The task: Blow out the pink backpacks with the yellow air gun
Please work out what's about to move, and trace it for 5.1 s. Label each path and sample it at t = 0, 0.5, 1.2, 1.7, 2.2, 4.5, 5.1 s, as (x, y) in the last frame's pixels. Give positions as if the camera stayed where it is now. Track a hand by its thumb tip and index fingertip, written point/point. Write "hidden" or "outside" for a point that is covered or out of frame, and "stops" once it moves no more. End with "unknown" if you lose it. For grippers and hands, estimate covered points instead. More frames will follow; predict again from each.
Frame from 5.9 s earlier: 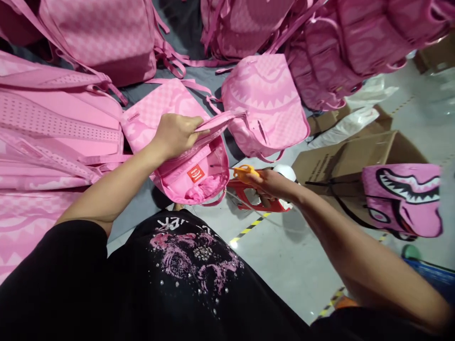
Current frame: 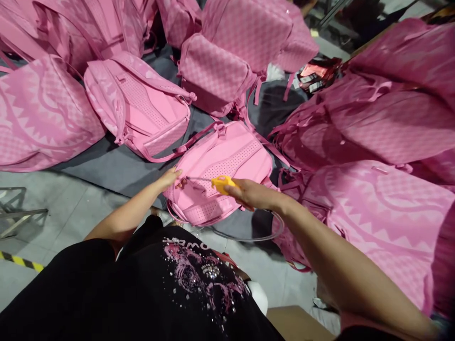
yellow air gun: (223, 185) (292, 204) (310, 231) (239, 253) (216, 227) hidden (214, 232)
pink backpack: (219, 172) (222, 171) (230, 178) (229, 174) (238, 173) (259, 170) (207, 159)
left hand: (182, 169)/(184, 167) (219, 224)/(227, 203) (230, 218)/(234, 205) (183, 178)/(187, 182) (200, 178)/(205, 185) (230, 183)/(232, 181) (195, 201)/(206, 190)
right hand: (227, 175)/(230, 184) (291, 209)/(294, 217) (308, 239)/(308, 236) (236, 259)/(238, 260) (213, 234)/(217, 229) unknown

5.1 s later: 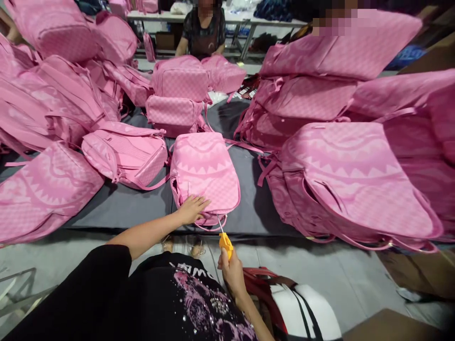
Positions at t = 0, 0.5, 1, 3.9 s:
yellow air gun: (226, 244) (230, 249) (234, 236) (210, 211)
pink backpack: (204, 175) (206, 167) (213, 160) (200, 164)
left hand: (201, 215)/(210, 203) (215, 207)/(215, 187) (208, 182)/(208, 173) (211, 173)/(202, 172)
right hand: (224, 248)/(222, 251) (228, 251)/(225, 251) (234, 245)/(228, 236) (208, 209)/(213, 221)

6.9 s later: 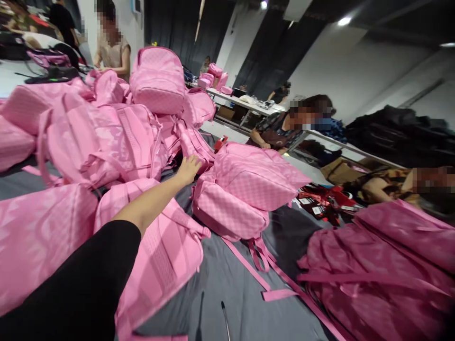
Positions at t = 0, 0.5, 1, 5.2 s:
yellow air gun: hidden hidden (223, 321) outside
pink backpack: (195, 147) (191, 136) (184, 149) outside
left hand: (194, 174)/(201, 164) (198, 156)/(200, 155) (178, 164)/(180, 164) outside

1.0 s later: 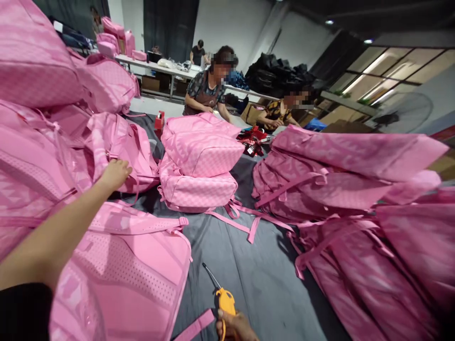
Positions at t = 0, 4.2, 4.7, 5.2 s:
yellow air gun: (225, 303) outside outside outside
pink backpack: (124, 152) outside outside outside
left hand: (124, 173)/(127, 172) outside outside unknown
right hand: (216, 309)/(219, 322) outside outside unknown

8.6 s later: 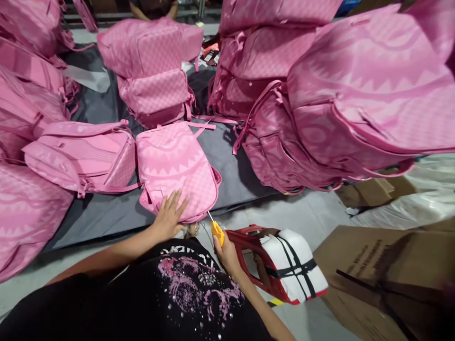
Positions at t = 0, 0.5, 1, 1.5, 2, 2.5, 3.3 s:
yellow air gun: (218, 232) (215, 211) (176, 183) (189, 195) (205, 209) (211, 203) (221, 194)
pink backpack: (176, 170) (193, 170) (191, 163) (181, 161) (174, 160) (182, 156) (185, 151)
left hand: (186, 228)/(189, 205) (195, 174)/(197, 171) (184, 155)/(184, 154) (175, 158)/(170, 166) (168, 148)/(164, 157) (195, 159)/(188, 164) (194, 162)/(186, 161)
right hand: (215, 236)/(214, 233) (213, 211)/(213, 210) (175, 181)/(179, 190) (199, 173)/(203, 171) (207, 209)/(214, 214) unknown

